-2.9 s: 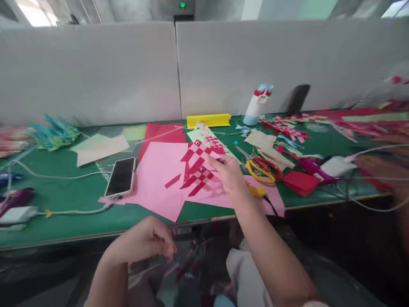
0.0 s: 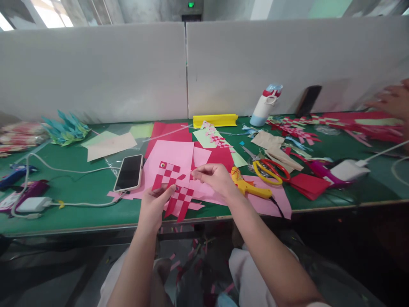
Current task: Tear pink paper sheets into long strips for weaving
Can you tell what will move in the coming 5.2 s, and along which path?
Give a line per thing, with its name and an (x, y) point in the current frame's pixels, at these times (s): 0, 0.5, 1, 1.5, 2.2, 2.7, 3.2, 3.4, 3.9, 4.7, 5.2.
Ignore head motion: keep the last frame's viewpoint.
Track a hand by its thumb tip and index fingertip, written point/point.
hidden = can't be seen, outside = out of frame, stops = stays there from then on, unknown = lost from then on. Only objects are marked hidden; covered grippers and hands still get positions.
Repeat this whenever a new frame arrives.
red and pink woven paper fish piece: (174, 188) (181, 191) (174, 188) (155, 178) (153, 165) (137, 164) (140, 163) (147, 166) (161, 172) (160, 175) (146, 173)
left hand: (176, 186)/(171, 187) (185, 191)/(179, 189) (177, 186)/(171, 187) (156, 174)/(151, 176) (152, 164)/(148, 170) (135, 163)/(132, 169) (138, 163)/(135, 168) (146, 164)/(143, 169) (163, 170)/(157, 174) (161, 173)/(154, 178) (146, 172)/(141, 177)
right hand: (192, 173)/(192, 174) (183, 183)/(186, 182) (191, 181)/(192, 180) (194, 171)/(188, 181) (171, 185)/(173, 188) (197, 217)/(192, 219) (196, 200)/(193, 203) (191, 184)/(188, 176) (196, 167)/(194, 168) (208, 162)/(208, 164) (198, 224)/(200, 220)

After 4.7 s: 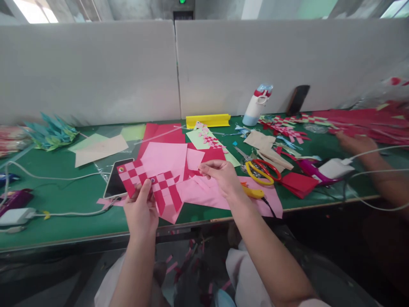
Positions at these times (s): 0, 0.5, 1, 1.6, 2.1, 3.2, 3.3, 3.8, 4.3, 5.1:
red and pink woven paper fish piece: (150, 182) (136, 180) (133, 182) (148, 181) (161, 190) (166, 191) stops
left hand: (151, 180)/(144, 184) (135, 180)/(130, 184) (133, 184)/(126, 189) (146, 180)/(140, 182) (164, 188)/(158, 187) (214, 226)/(207, 212) (217, 227)/(214, 223) (209, 228)/(210, 231) (204, 249)/(202, 254) (205, 218)/(203, 231)
right hand: (199, 167)/(200, 168) (190, 230)/(193, 225) (181, 196)/(174, 180) (191, 175)/(190, 183) (190, 219)/(198, 227) (235, 199)/(215, 196) (238, 205)/(220, 201) (234, 203)/(220, 201) (238, 189)/(230, 188) (222, 204)/(215, 197)

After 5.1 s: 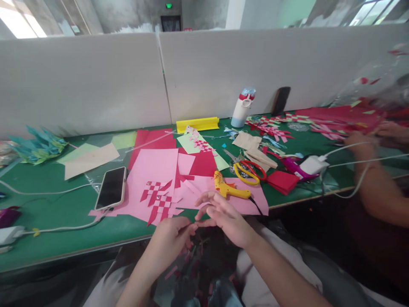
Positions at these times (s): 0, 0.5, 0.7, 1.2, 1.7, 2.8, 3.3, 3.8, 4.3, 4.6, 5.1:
yellow hot glue gun: (228, 188) (228, 188) (228, 188) (226, 188) (220, 197) (192, 207) (190, 206) (187, 205) (192, 205) (194, 206) (196, 204)
left hand: (193, 223)/(192, 235) (197, 219)/(197, 232) (198, 235)/(203, 230) (174, 224)/(172, 222) (185, 210)/(178, 208) (166, 201)/(167, 206) stops
right hand: (207, 209)/(201, 202) (220, 222)/(211, 203) (237, 197)/(231, 189) (231, 194)/(230, 184) (228, 206)/(221, 193) (198, 211)/(203, 217) (197, 210)/(203, 216) (193, 208)/(200, 215) (199, 207)/(205, 215) (201, 209)/(209, 216) (204, 207)/(205, 215)

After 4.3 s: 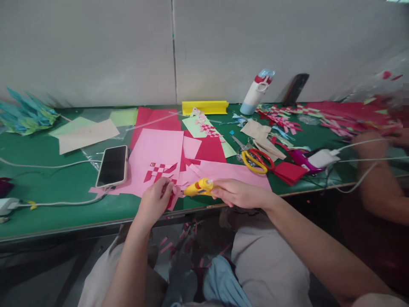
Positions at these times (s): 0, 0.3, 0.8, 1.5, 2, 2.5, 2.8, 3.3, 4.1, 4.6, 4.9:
red and pink woven paper fish piece: (160, 176) (160, 176) (160, 176) (161, 177) (161, 177) (162, 177) (162, 176) (164, 176) (165, 176) (172, 176) (172, 176)
yellow hot glue gun: (201, 188) (203, 189) (206, 187) (206, 186) (209, 187) (214, 186) (218, 185) (227, 179) (236, 172) (236, 169) (225, 177)
left hand: (173, 184)/(173, 188) (174, 184)/(173, 189) (174, 184)/(173, 189) (180, 190)/(181, 196) (181, 201)/(187, 196) (184, 202)/(187, 195) (185, 202)/(189, 195) (175, 198)/(183, 194) (176, 198)/(180, 194) (177, 200)/(185, 197) (172, 198)/(179, 195)
right hand: (210, 190)/(214, 199) (212, 192)/(218, 200) (216, 190)/(214, 198) (214, 189)/(215, 198) (217, 189)/(219, 198) (223, 189)/(222, 198) (227, 188)/(231, 198) (237, 184)/(235, 192) (244, 178)/(239, 186) (238, 176)/(234, 174) (225, 185)/(227, 174)

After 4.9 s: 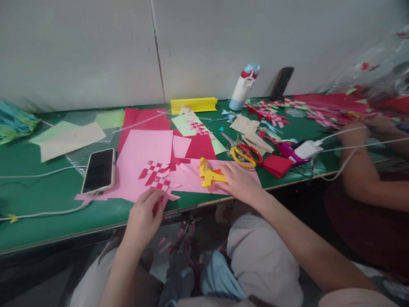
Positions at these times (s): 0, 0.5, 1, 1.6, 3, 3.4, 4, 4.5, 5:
red and pink woven paper fish piece: (157, 178) (156, 180) (155, 179) (155, 179) (155, 182) (155, 188) (155, 189) (155, 188) (156, 183)
left hand: (161, 199)/(168, 196) (167, 210)/(168, 210) (167, 207)/(171, 197) (164, 208)/(171, 196) (163, 212)/(168, 202) (163, 218)/(166, 213) (162, 218)/(166, 213) (163, 214)/(165, 210) (176, 199)/(172, 199)
right hand: (215, 183)/(216, 172) (197, 196)/(194, 188) (182, 214)/(181, 208) (183, 222)/(184, 215) (185, 213)/(182, 203) (182, 217)/(183, 211) (189, 224)/(194, 229) (212, 201)/(217, 202) (215, 187)/(215, 175)

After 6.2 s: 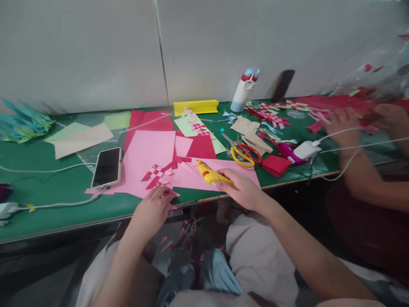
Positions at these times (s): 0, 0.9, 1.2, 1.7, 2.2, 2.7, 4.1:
red and pink woven paper fish piece: (158, 180) (159, 185) (159, 187) (161, 195) (161, 192) (160, 193) (167, 201)
left hand: (165, 201)/(178, 195) (132, 204)/(135, 195) (138, 209)/(141, 201) (142, 212)/(145, 206) (139, 206)/(143, 201) (144, 196)/(149, 200) (145, 213)/(146, 226)
right hand: (218, 181)/(215, 176) (207, 179)/(206, 170) (176, 201)/(172, 192) (172, 199)/(172, 193) (168, 186)/(173, 185) (168, 185)/(170, 185) (178, 194)/(175, 193)

